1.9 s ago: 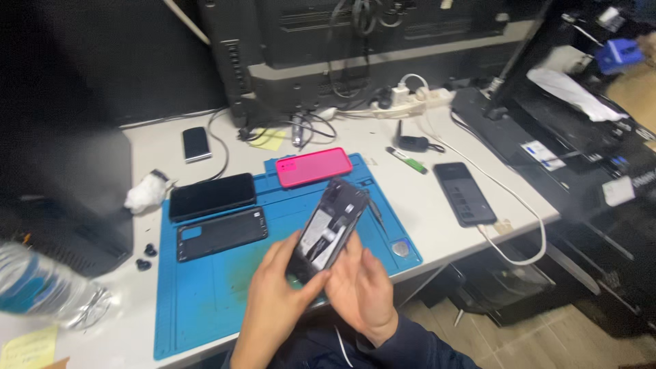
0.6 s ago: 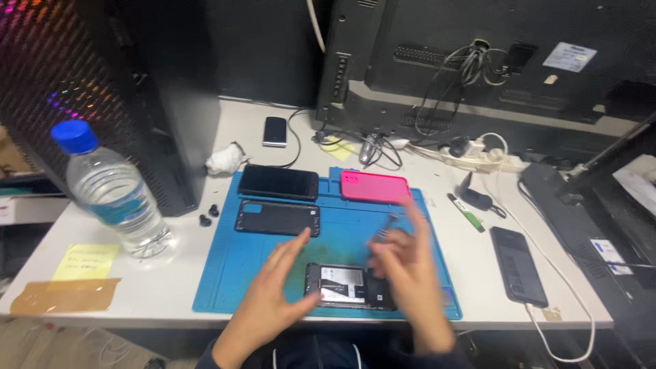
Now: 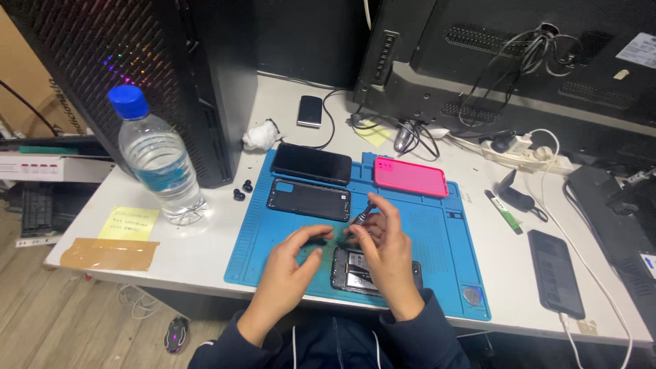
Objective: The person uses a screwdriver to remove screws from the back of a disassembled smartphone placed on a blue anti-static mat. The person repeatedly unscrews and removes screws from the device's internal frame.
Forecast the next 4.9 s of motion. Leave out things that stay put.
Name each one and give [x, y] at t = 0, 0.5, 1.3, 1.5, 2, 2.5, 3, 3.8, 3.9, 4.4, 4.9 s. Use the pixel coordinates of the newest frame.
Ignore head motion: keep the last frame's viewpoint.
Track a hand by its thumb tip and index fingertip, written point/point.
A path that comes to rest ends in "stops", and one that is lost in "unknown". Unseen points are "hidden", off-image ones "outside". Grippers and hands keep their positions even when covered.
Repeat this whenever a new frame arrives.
right hand: [354, 228]/[368, 197] [357, 230]/[357, 199] [365, 222]/[361, 193] [351, 224]/[356, 195] [365, 222]/[357, 195] [352, 222]/[350, 194] [364, 229]/[363, 192] [353, 223]/[356, 189] [366, 221]/[354, 191] [355, 227]/[355, 199] [352, 224]/[362, 194]

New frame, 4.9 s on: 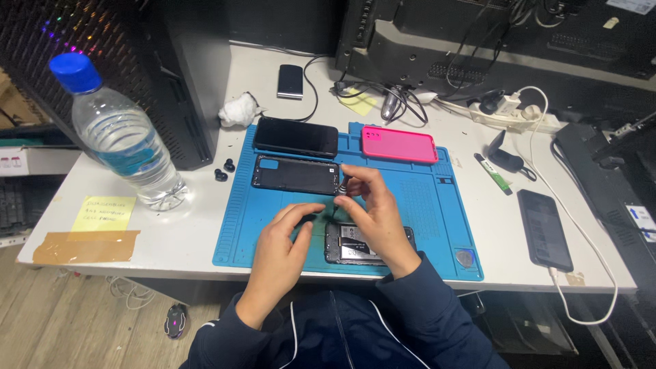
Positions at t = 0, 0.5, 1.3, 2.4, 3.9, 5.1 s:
precision screwdriver: [339, 197] [336, 198] [342, 194] [344, 193] [344, 192] [377, 191]
left hand: [306, 224]/[324, 206] [307, 224]/[324, 206] [308, 224]/[324, 210] [311, 224]/[322, 209] [330, 239]/[325, 205] [302, 220]/[305, 211]
right hand: [337, 198]/[346, 167] [333, 206]/[332, 176] [342, 199]/[349, 167] [342, 198]/[350, 166] [345, 186]/[355, 159] [373, 200]/[400, 161]

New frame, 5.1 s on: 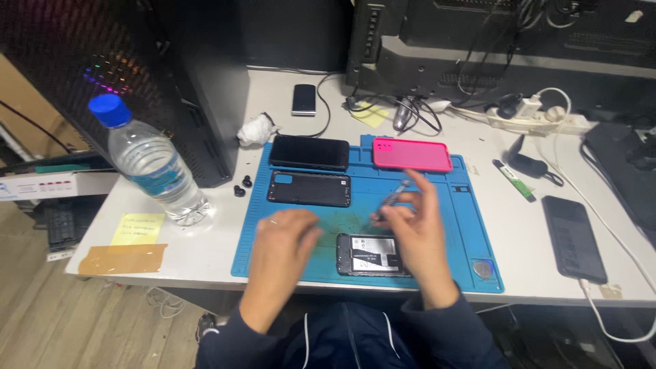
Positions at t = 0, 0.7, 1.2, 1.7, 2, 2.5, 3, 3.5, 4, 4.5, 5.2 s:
precision screwdriver: [390, 202] [370, 209] [359, 213] stops
left hand: [316, 231]/[319, 222] [360, 276]/[344, 233] stops
right hand: [385, 211]/[411, 171] [367, 215]/[382, 182] [365, 214]/[363, 186] [349, 229]/[364, 186] [362, 217]/[362, 188] [354, 216]/[358, 185] [359, 217]/[357, 185] [356, 215]/[361, 183] [349, 223]/[353, 185] [371, 215]/[355, 188] [352, 221]/[358, 184]

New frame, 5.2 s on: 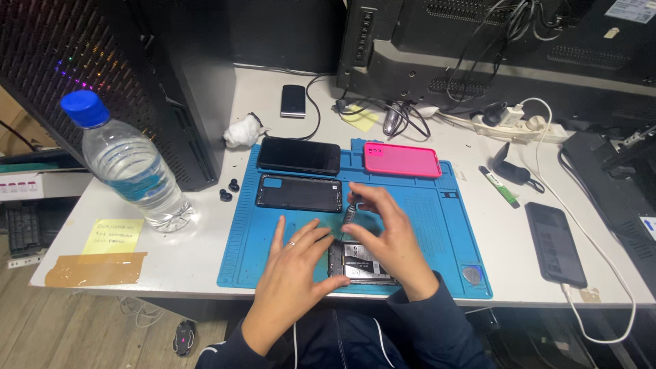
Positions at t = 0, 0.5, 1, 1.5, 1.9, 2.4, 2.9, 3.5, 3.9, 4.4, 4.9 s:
precision screwdriver: [348, 216] [342, 217] [354, 210] [355, 210] [356, 209] [353, 207] [353, 206] [354, 206] [350, 205] stops
right hand: [342, 225]/[348, 187] [348, 224]/[336, 194] [352, 217]/[360, 181] [354, 215]/[362, 179] [354, 215]/[362, 179] [352, 205]/[358, 175] [351, 209]/[356, 172] [353, 209]/[357, 174] [349, 207]/[348, 169] [348, 200]/[347, 169] [352, 205]/[346, 170]

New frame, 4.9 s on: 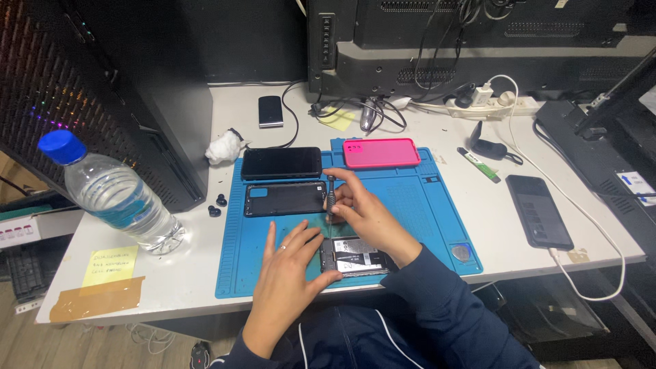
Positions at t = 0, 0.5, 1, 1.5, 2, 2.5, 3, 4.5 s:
right hand: [334, 205]/[323, 173] [334, 205]/[324, 171] [331, 204]/[329, 172] [332, 203]/[326, 170] [323, 209]/[306, 180] [330, 214]/[313, 186] [333, 208]/[328, 177] [333, 214]/[325, 182]

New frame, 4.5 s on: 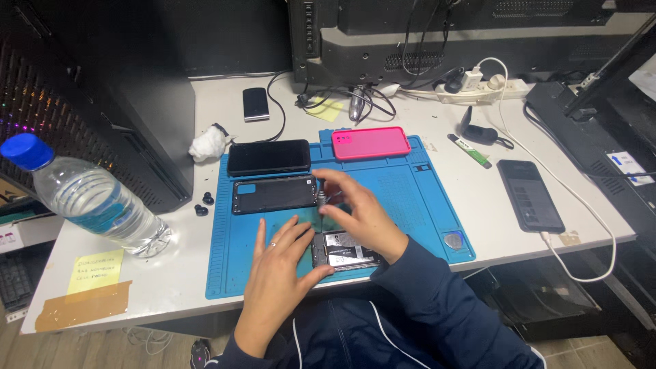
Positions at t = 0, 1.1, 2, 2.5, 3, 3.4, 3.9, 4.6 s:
precision screwdriver: [322, 202] [322, 200] [310, 210] [320, 198] [318, 195] [320, 192] [329, 185] [325, 213]
left hand: [333, 269]/[314, 231] [333, 269]/[313, 232] [333, 270]/[314, 232] [332, 269]/[315, 232] [320, 250]/[309, 227] [296, 238]/[297, 239] [262, 227]/[268, 221] [326, 279]/[306, 210]
right hand: [323, 207]/[312, 175] [325, 205]/[315, 174] [313, 218]/[293, 191] [315, 197]/[315, 167] [314, 197]/[315, 164] [317, 193]/[322, 157] [327, 186]/[332, 150] [324, 220]/[325, 186]

